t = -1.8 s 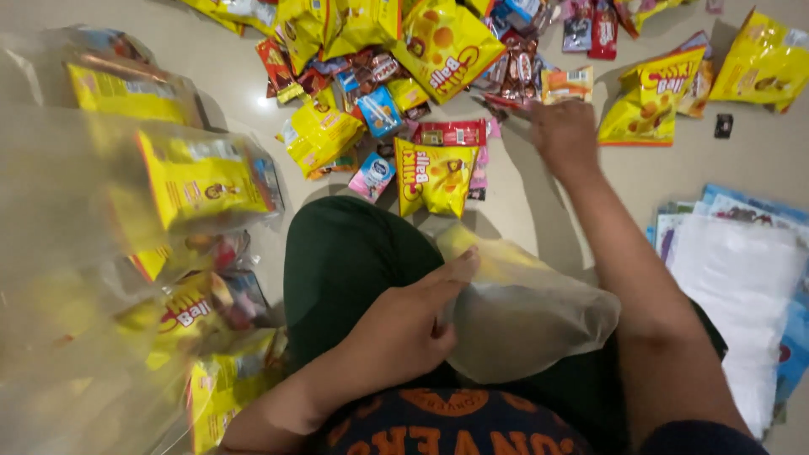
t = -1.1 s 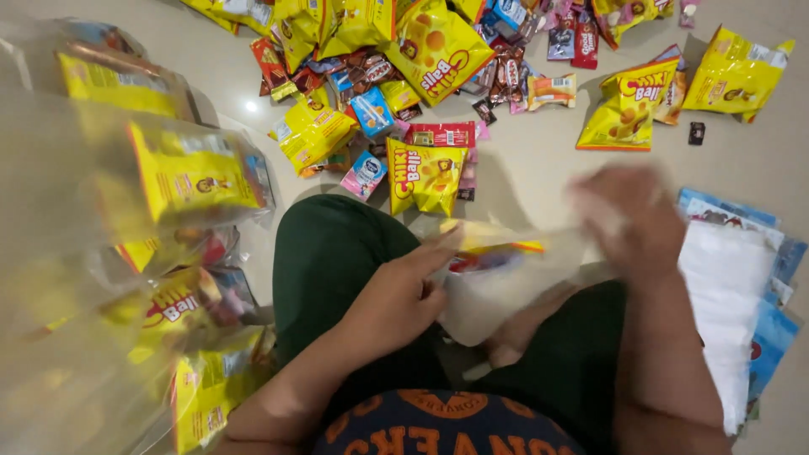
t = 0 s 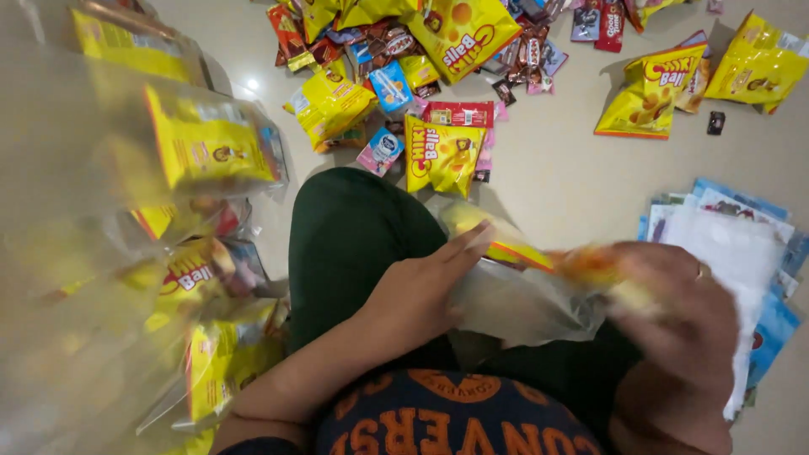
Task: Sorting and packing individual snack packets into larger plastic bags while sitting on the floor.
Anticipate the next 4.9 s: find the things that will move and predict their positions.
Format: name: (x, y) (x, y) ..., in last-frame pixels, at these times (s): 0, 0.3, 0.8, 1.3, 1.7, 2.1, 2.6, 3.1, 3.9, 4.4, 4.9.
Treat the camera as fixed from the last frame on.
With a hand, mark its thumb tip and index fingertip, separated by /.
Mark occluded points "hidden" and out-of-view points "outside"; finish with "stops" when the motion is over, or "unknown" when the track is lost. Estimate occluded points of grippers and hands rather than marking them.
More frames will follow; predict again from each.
clear plastic bag for snacks: (521, 281) (502, 280) (513, 280) (521, 276) (516, 282) (513, 282) (515, 277) (515, 275) (467, 225) (513, 272) (514, 282)
small orange and white snack packet: (604, 272) (509, 293) hidden hidden hidden hidden hidden hidden hidden hidden hidden
long orange wafer stick packet: (289, 37) (289, 37) (289, 37) (289, 37) (289, 37) (289, 37) (289, 37) (289, 37) (280, 29) (484, 189) (505, 353)
brown chocolate snack packet: (528, 57) (528, 57) (528, 57) (528, 57) (534, 66) (554, 68) (547, 76) stops
yellow Chiki Balls packet: (444, 157) (444, 157) (444, 157) (444, 157) (444, 157) (444, 157) (444, 157) (459, 165) (465, 163) stops
small pink candy: hidden hidden hidden hidden hidden (585, 64) (570, 97) stops
left hand: (458, 317)/(493, 242) (454, 315)/(490, 243) (459, 293)/(486, 239) (452, 262)/(487, 214) (449, 268)/(484, 213) (446, 268)/(483, 215) (440, 259)/(477, 214) (443, 255)/(479, 219) (429, 251)/(436, 231) (438, 266)/(444, 225) (457, 324)/(470, 268)
right hand: (614, 300)/(631, 253) (535, 321)/(528, 286) (573, 309)/(549, 284) (561, 62)/(563, 57) (526, 78)/(547, 66) (547, 73)/(579, 58) (457, 73)/(447, 57) (429, 170)/(430, 151) (306, 76)/(295, 53) (555, 215)/(547, 162) (534, 352)/(527, 323)

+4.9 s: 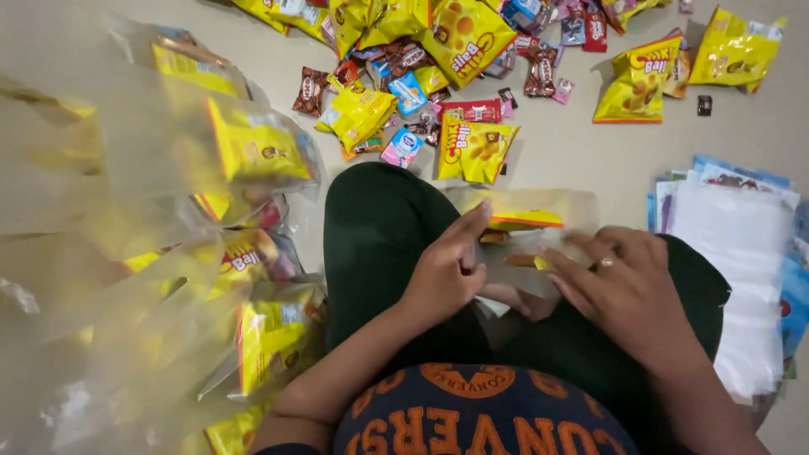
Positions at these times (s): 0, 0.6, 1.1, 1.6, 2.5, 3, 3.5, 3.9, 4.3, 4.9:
clear plastic bag for snacks: (531, 240) (531, 267) (540, 190) (554, 180) (232, 181) (260, 216) stops
clear plastic bag for snacks: hidden hidden hidden hidden hidden hidden (707, 262) (726, 262) (776, 208) (583, 180)
long orange wafer stick packet: (527, 262) (541, 276) hidden hidden hidden hidden hidden hidden hidden hidden
left hand: (482, 265)/(489, 208) (490, 315)/(506, 310) (525, 194)/(520, 187) (529, 195)/(531, 170) (158, 208)/(165, 189) (168, 272)/(102, 282) (509, 307)/(507, 265) (505, 294)/(499, 251) (525, 292)/(511, 247) (546, 208)/(530, 198)
right hand: (555, 279)/(545, 246) (637, 250)/(652, 218) (620, 232)/(623, 211) (610, 232)/(607, 214) (590, 236)/(587, 219) (716, 233)/(734, 221) (697, 275)/(712, 276) (708, 281)/(718, 286) outside (667, 172)/(660, 183)

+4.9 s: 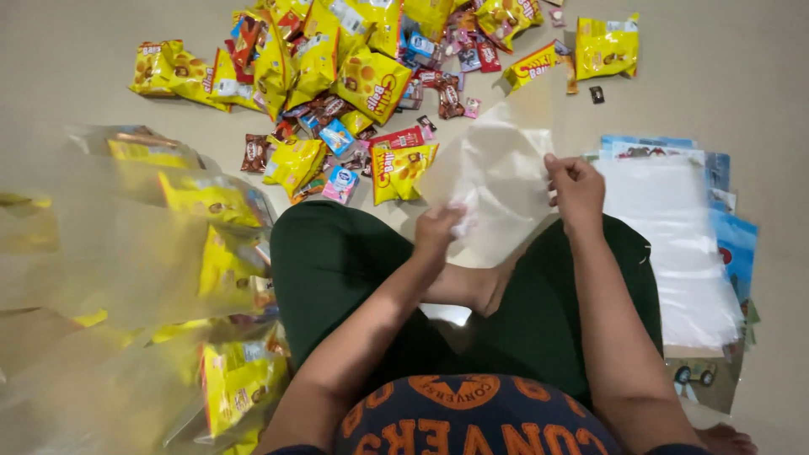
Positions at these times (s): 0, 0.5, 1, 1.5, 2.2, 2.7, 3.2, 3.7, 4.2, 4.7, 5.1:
clear plastic bag for snacks: (493, 177) (444, 208) (438, 205) (584, 123) (475, 194) (484, 176) (459, 164) (462, 164) (467, 167) (469, 163) (462, 153)
brown chocolate snack packet: (450, 97) (450, 97) (450, 97) (450, 97) (450, 97) (450, 97) (449, 95) (452, 78) (477, 144) (478, 140) (444, 151)
left hand: (467, 207)/(457, 203) (394, 215)/(382, 202) (393, 212)/(369, 195) (401, 207)/(384, 191) (417, 215)/(415, 200) (425, 172)/(423, 161) (425, 158)/(421, 160) (426, 161)/(425, 162) (433, 152)/(432, 158) (438, 152)/(435, 158) (427, 148)/(421, 141)
right hand: (554, 155)/(554, 166) (517, 190)/(536, 185) (512, 194)/(516, 194) (542, 135)/(530, 128) (427, 236)/(437, 194) (457, 169)/(459, 152) (458, 93)/(469, 90) (442, 96)/(451, 102) (470, 166)/(488, 169) (472, 162)/(492, 148) (481, 152)/(488, 135)

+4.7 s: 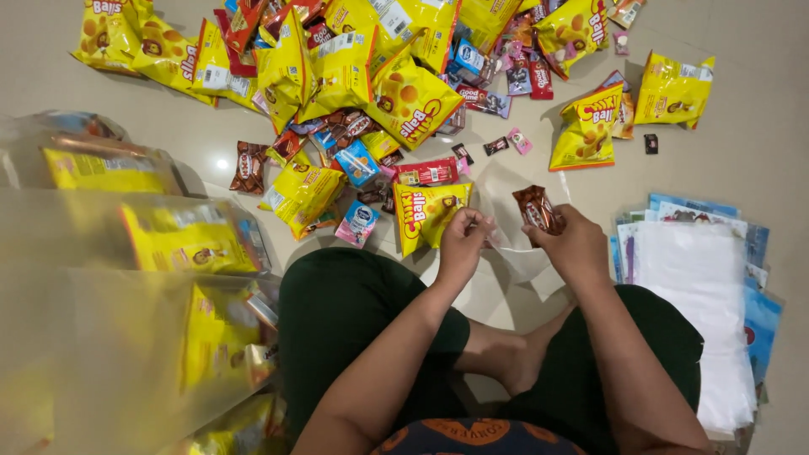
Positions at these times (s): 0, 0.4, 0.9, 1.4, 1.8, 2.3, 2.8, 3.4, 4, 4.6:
clear plastic bag for snacks: (521, 234) (518, 226) (519, 223) (499, 218) (507, 216) (526, 227) (502, 221) (533, 193) (525, 213) (535, 228)
brown chocolate snack packet: (537, 211) (501, 226) (491, 215) (477, 207) (483, 207) (491, 218) (499, 228) hidden hidden hidden
small blue and pink milk carton: hidden hidden hidden (447, 132) (513, 121) (511, 225) (494, 216) (512, 204) (507, 202) (497, 209)
yellow Chiki Balls packet: (587, 130) (587, 130) (587, 130) (587, 130) (587, 130) (587, 130) (587, 130) (587, 130) (573, 117) (669, 185)
yellow Chiki Balls packet: (413, 102) (413, 102) (413, 102) (410, 101) (430, 126) stops
left hand: (487, 218)/(482, 223) (478, 215)/(471, 204) (470, 222)/(464, 200) (459, 220)/(447, 196) (463, 217)/(451, 193) (478, 227)/(463, 199) (486, 235)/(486, 210) (502, 237)/(479, 190) (482, 227)/(459, 186) (491, 178)/(494, 169)
right hand: (524, 233)/(546, 216) (540, 226)/(549, 207) (544, 225)/(549, 203) (440, 138)/(443, 103) (515, 130)/(527, 132) (508, 246)/(527, 217) (517, 224)/(523, 211) (605, 136)/(603, 130) (555, 146)/(576, 113) (680, 233)/(696, 227)

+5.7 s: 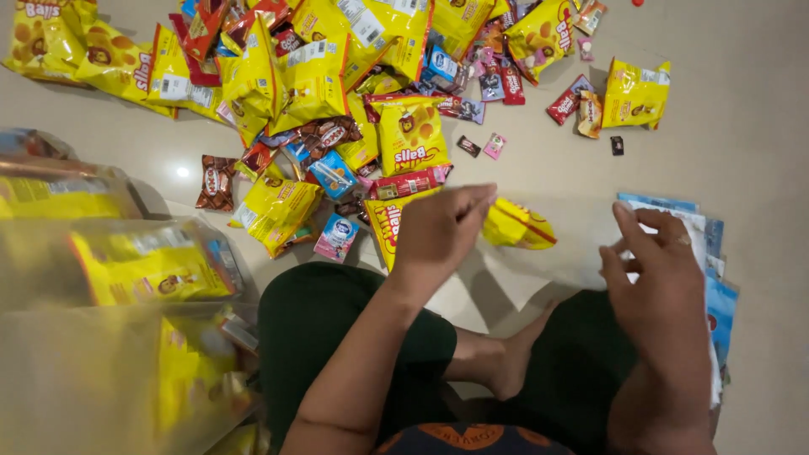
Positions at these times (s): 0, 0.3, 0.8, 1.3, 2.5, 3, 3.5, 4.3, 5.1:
clear plastic bag for snacks: (544, 234) (517, 262) (521, 261) (540, 251) (529, 268) (527, 249) (524, 238) (529, 251) (518, 252)
yellow Chiki Balls packet: (516, 224) (497, 225) (506, 227) (501, 210) (500, 235) (494, 220) (492, 208) (492, 225) (487, 229)
small orange snack packet: (589, 115) (589, 115) (589, 115) (593, 94) (574, 125) stops
small dark brown candy: (469, 145) (469, 145) (469, 145) (469, 145) (469, 145) (469, 145) (469, 145) (469, 145) (576, 184)
left hand: (490, 202)/(488, 189) (521, 301)/(509, 278) (450, 259)/(478, 225) (477, 265)/(505, 215) (473, 276)/(511, 216) (473, 271)/(512, 205) (472, 264)/(514, 197) (471, 277)/(517, 210) (469, 273)/(515, 210)
right hand: (606, 255)/(611, 209) (581, 295)/(561, 260) (581, 298)/(574, 244) (566, 120)/(570, 99) unknown

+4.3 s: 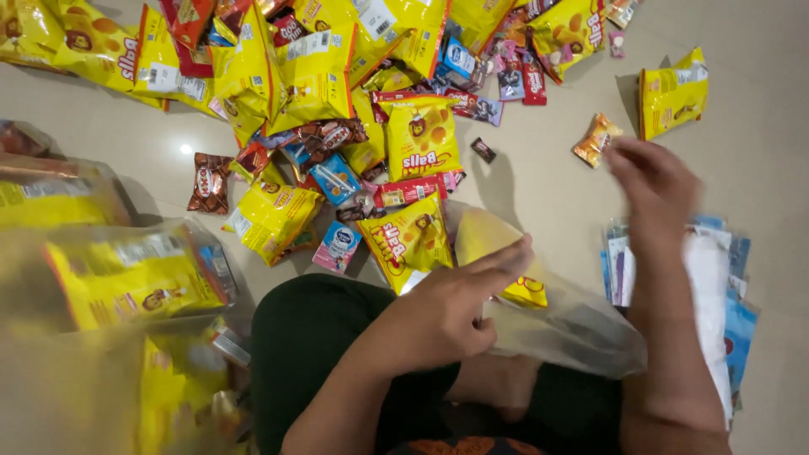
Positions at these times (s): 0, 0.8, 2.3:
clear plastic bag for snacks: (546, 303) (533, 301) (571, 224)
yellow Chiki Balls packet: (506, 272) (500, 273) (552, 244)
small dark brown candy: (483, 150) (596, 211) hidden
left hand: (479, 325)/(535, 254) (477, 318)/(532, 253) (533, 210)/(522, 189)
right hand: (603, 161)/(608, 146) (597, 210)/(619, 209) (566, 322)/(560, 302)

